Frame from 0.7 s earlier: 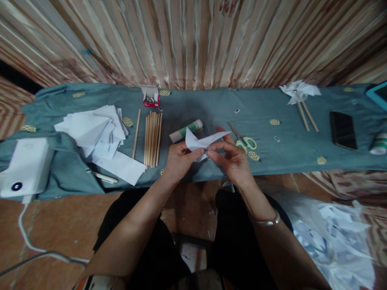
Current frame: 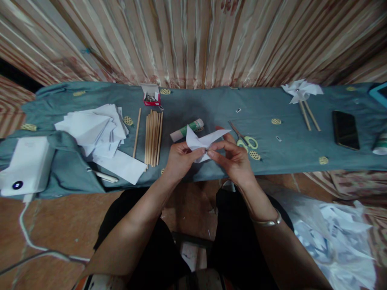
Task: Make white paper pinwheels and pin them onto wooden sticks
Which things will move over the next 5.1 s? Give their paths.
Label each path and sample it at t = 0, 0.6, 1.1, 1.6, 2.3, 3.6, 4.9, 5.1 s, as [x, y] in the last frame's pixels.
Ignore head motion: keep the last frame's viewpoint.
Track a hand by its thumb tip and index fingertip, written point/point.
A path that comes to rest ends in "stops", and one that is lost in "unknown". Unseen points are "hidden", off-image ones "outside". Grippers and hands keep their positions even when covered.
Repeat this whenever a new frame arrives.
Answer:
right hand: [208, 153]/[209, 153] [208, 153]/[210, 153] [208, 153]/[209, 153] [208, 153]/[210, 153] [208, 152]/[211, 152] [209, 153]/[218, 144] [209, 153]/[210, 152] [209, 153]/[211, 152]

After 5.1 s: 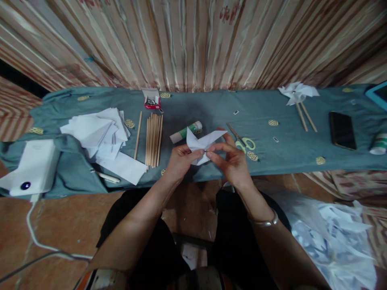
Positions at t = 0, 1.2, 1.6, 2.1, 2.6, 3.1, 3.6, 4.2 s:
right hand: [207, 154]/[208, 153] [207, 154]/[208, 154] [207, 153]/[209, 152] [207, 155]/[212, 139] [206, 153]/[210, 151] [207, 153]/[209, 146] [206, 154]/[211, 152] [206, 153]/[211, 150]

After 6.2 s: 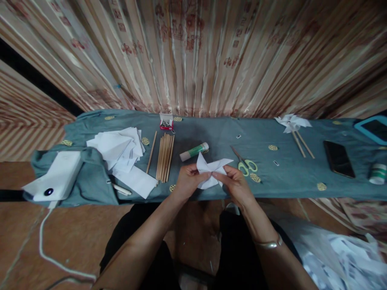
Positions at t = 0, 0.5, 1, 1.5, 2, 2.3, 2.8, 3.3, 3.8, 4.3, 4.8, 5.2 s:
white paper pinwheel: [212, 171] [207, 172] [211, 172] [216, 166] [223, 167] [222, 165] [211, 179] [220, 176] [226, 175] stops
wooden stick: hidden hidden hidden hidden hidden [166, 159] [193, 163] [215, 178] [219, 179] stops
left hand: [216, 173]/[211, 169] [211, 176]/[207, 171] [213, 175]/[209, 168] [181, 152]/[182, 148] [173, 148]/[176, 140] [172, 144]/[173, 139] [204, 153]/[201, 150] [225, 174]/[222, 173] [228, 178]/[222, 174] [228, 178]/[222, 177] stops
right hand: [212, 173]/[210, 170] [207, 176]/[206, 171] [211, 177]/[210, 171] [218, 168]/[215, 161] [226, 169]/[221, 163] [225, 167]/[219, 161] [216, 181]/[212, 176] [230, 177]/[227, 172] [240, 178]/[235, 172] stops

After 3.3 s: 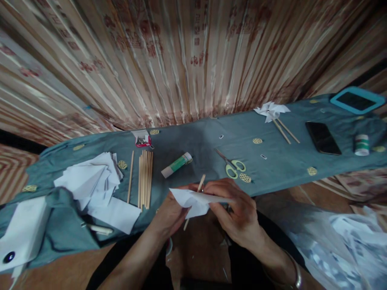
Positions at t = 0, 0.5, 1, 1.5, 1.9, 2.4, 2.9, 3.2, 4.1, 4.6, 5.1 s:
white paper pinwheel: [197, 201] [204, 197] [205, 195] [204, 195] [206, 194] [208, 192] [212, 182] [209, 181] [205, 184] [203, 195] [202, 202]
wooden stick: [194, 202] [200, 201] [199, 204] [199, 205] [199, 205] [201, 204] hidden hidden [186, 224] [186, 238] [189, 256]
left hand: [203, 196]/[203, 192] [208, 199]/[204, 192] [208, 198]/[204, 197] [208, 198]/[203, 196] [209, 199]/[203, 197] [210, 198]/[206, 197] [207, 191]/[209, 191] [205, 190]/[206, 190] [204, 197]/[205, 194] [203, 206]/[202, 215] [206, 222]/[204, 221]
right hand: [210, 198]/[204, 195] [222, 196]/[213, 193] [219, 195]/[212, 190] [220, 195]/[211, 190] [221, 193]/[213, 190] [221, 193]/[216, 189] [216, 183]/[212, 178] [212, 182]/[209, 176] [206, 187]/[203, 181] [206, 197]/[203, 191] [204, 201]/[203, 197]

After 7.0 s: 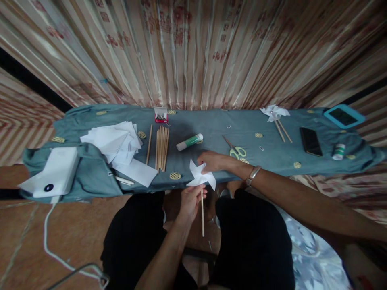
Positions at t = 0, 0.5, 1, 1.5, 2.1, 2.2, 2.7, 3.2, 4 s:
white paper pinwheel: [201, 174] [201, 175] [204, 172] [207, 132] [212, 129] [215, 128] [217, 133] [222, 137] [219, 133]
wooden stick: [202, 206] [205, 206] [203, 208] [208, 167] [210, 157] [211, 157] [211, 160] [212, 162] [211, 158]
small metal thumbtack: hidden hidden [204, 172] [207, 132] [212, 129] [215, 128] [217, 133] [223, 137] [219, 133]
left hand: [207, 184]/[205, 186] [208, 185]/[206, 186] [209, 185]/[205, 184] [213, 149]/[208, 147] [214, 143]/[211, 143] [213, 148]/[210, 147] [216, 157]/[212, 155] [218, 161]/[215, 157] [215, 157]/[212, 154]
right hand: [205, 173]/[201, 169] [204, 173]/[200, 170] [203, 167]/[201, 164] [216, 159]/[210, 160] [204, 169]/[205, 174] [205, 168]/[205, 172] [236, 141]/[230, 144] [236, 136]/[232, 140] [220, 147]/[220, 150]

